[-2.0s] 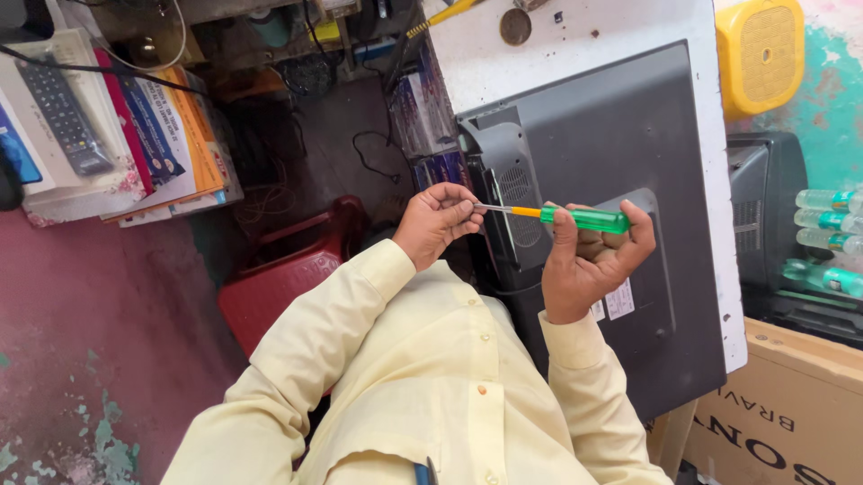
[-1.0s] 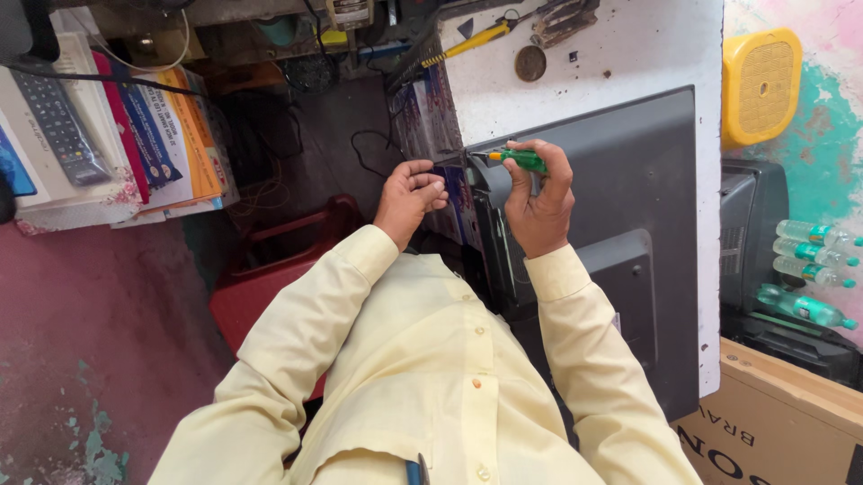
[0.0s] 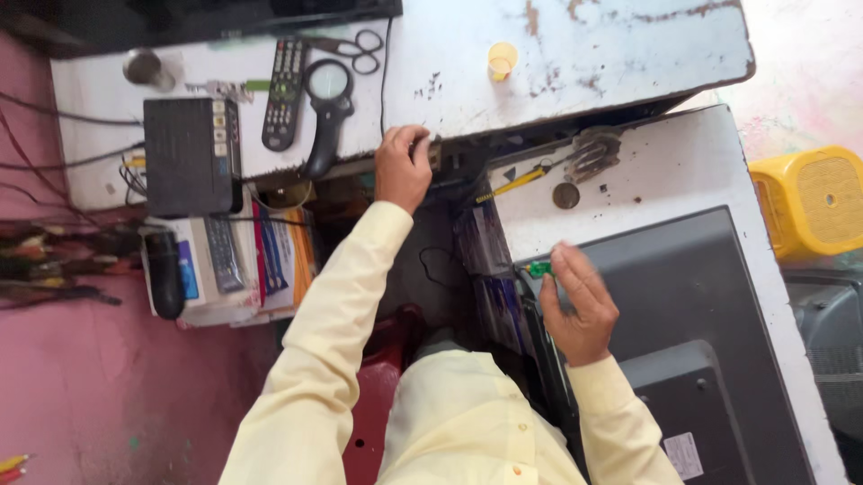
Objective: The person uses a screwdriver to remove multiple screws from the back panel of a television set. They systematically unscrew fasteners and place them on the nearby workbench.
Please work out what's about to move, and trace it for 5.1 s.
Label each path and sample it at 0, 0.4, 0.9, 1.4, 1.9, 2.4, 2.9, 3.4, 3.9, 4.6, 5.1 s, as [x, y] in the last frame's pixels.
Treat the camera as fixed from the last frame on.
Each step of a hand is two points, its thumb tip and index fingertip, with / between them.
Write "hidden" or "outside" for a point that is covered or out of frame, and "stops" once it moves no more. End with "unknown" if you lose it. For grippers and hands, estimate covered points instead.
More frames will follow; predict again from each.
green-handled screwdriver: [538, 269] [539, 263] [537, 241] [535, 240] [534, 231] [544, 230] [532, 232] [553, 227] [606, 263] [609, 246] [579, 233]
left hand: [425, 138]/[425, 133] [414, 88]/[412, 77] [392, 62]/[379, 72] [447, 240]/[446, 237] [444, 268]/[444, 266] [444, 266]/[444, 263] [458, 266]/[458, 262] [472, 248]/[476, 243] [507, 248]/[511, 244] [501, 250]/[497, 230] [474, 253]/[470, 239]
right hand: [544, 273]/[556, 255] [538, 267]/[551, 268] [527, 248]/[552, 252] [522, 234]/[552, 250] [539, 232]/[557, 240] [529, 224]/[556, 236] [526, 230]/[541, 231] [549, 229]/[595, 212] [611, 268]/[670, 265] [605, 251]/[641, 242] [572, 237]/[598, 222]

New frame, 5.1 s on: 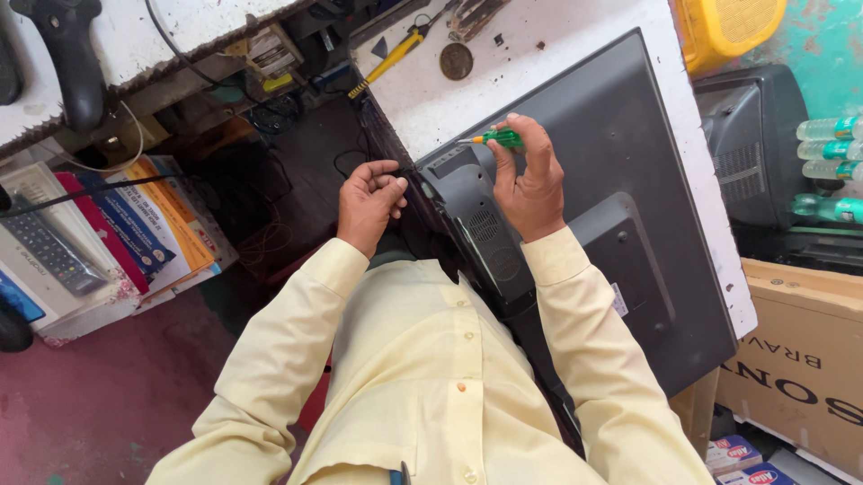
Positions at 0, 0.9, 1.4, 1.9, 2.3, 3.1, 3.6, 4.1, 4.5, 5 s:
green-handled screwdriver: [496, 137] [511, 174] [509, 165] [512, 182] [488, 197] [497, 196] [502, 201] [522, 206] [515, 180] [604, 298]
left hand: [402, 182]/[397, 167] [352, 106]/[348, 98] outside outside [365, 178]/[364, 184] [407, 224]/[410, 226] [414, 230]/[420, 228] [415, 231]/[421, 230] [424, 231]/[429, 228] [487, 232]/[492, 230]
right hand: [493, 143]/[512, 119] [522, 165]/[539, 163] [518, 161]/[534, 171] [512, 164]/[537, 192] [462, 181]/[488, 189] [477, 182]/[500, 191] [489, 202]/[505, 205] [512, 182]/[533, 201] [494, 183]/[527, 164] [618, 302]/[688, 303]

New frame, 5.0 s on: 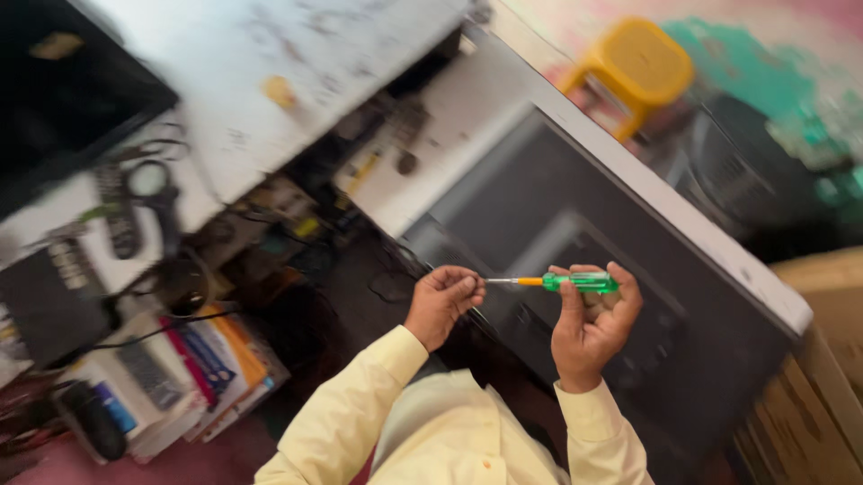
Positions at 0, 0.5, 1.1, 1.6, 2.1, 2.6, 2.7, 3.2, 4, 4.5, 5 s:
green-handled screwdriver: [556, 282] [735, 473] outside outside outside outside outside outside outside outside outside
left hand: [468, 278]/[472, 275] [614, 414]/[617, 412] outside outside [705, 459]/[714, 469] [701, 461]/[698, 473] [702, 462]/[694, 472] [705, 458]/[701, 465] [714, 460]/[715, 466] [717, 457]/[718, 463] [710, 455]/[708, 453]
right hand: [567, 282]/[610, 263] [749, 478]/outside outside outside outside outside outside outside outside outside outside

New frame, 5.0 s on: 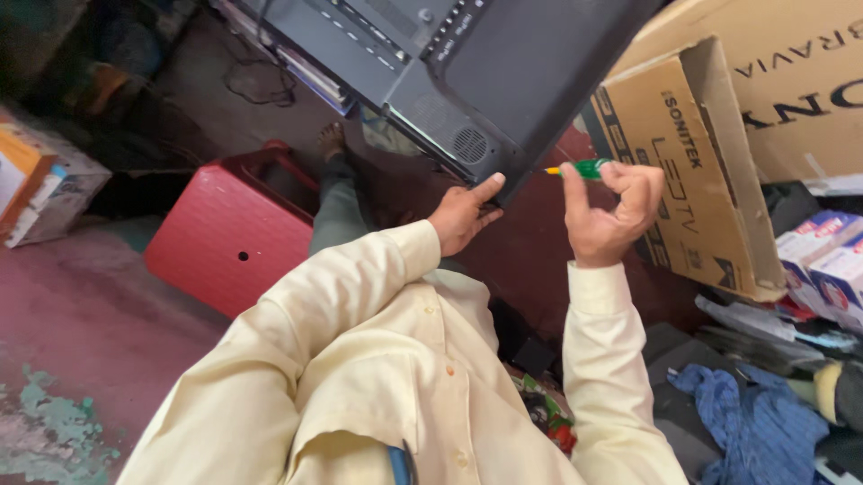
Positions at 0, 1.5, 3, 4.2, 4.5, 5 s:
green-handled screwdriver: [577, 170] [553, 166] hidden [542, 196] [518, 179] [439, 148]
left hand: [497, 176]/[505, 183] [485, 170]/[485, 183] outside [447, 183]/[451, 182] [438, 173]/[441, 173] [393, 153]/[395, 156]
right hand: [568, 169]/[602, 187] [572, 158]/[587, 178] outside [548, 191]/[607, 182] [519, 177]/[581, 165] [442, 151]/[487, 123]

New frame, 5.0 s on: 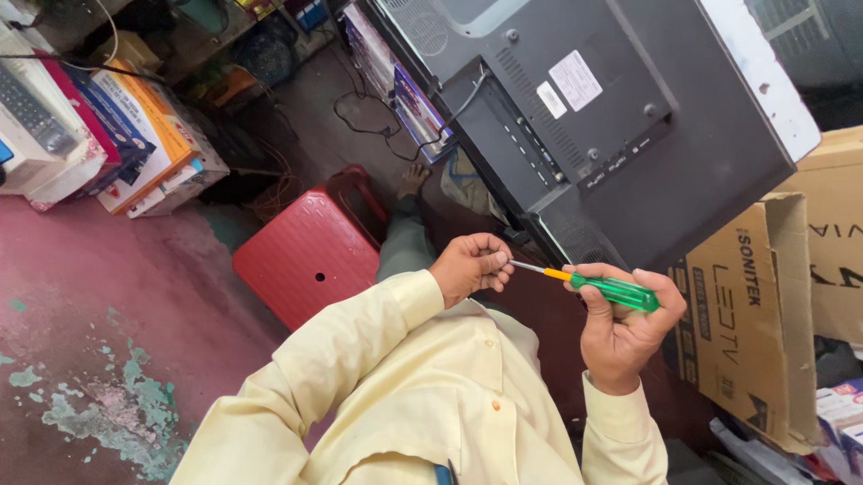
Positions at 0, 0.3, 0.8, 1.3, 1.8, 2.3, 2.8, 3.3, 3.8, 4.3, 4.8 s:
green-handled screwdriver: [584, 282] [585, 271] [564, 240] [544, 221] [539, 215] [532, 207] [527, 202] [514, 188] stops
left hand: [503, 253]/[505, 257] [507, 250]/[509, 251] [492, 230]/[491, 230] [483, 237]/[490, 222] [490, 217]/[500, 198] [498, 202]/[495, 198] [494, 196]/[490, 196] [490, 191]/[489, 193] stops
right hand: [585, 285]/[635, 275] [583, 268]/[642, 251] [553, 242]/[590, 234] [532, 221]/[558, 210] [526, 215]/[556, 200] [545, 212]/[556, 190] [532, 206]/[552, 202] [514, 190]/[536, 198] [507, 187]/[540, 199] [514, 186]/[537, 197] [513, 193]/[536, 200]

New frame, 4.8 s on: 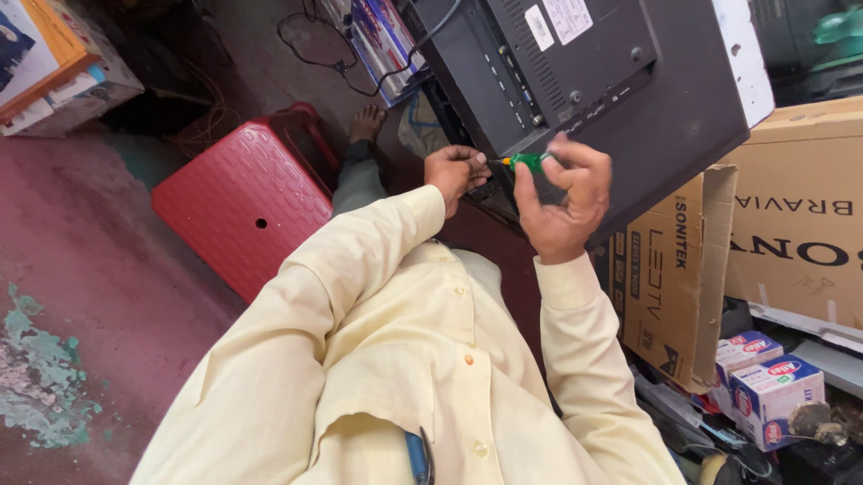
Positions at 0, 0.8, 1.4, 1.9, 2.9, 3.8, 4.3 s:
green-handled screwdriver: [523, 162] [523, 165] [523, 179] [589, 225] [542, 82] [687, 224] [703, 234]
left hand: [481, 153]/[481, 155] [481, 153]/[482, 155] [494, 166]/[492, 165] [337, 6]/[333, 2] outside [563, 167]/[571, 171] [575, 180]/[580, 185]
right hand: [520, 166]/[546, 177] [528, 162]/[548, 176] [528, 183]/[549, 196] [588, 211]/[665, 216] [520, 69]/[551, 47] [703, 233]/[745, 246] [714, 237]/[765, 256]

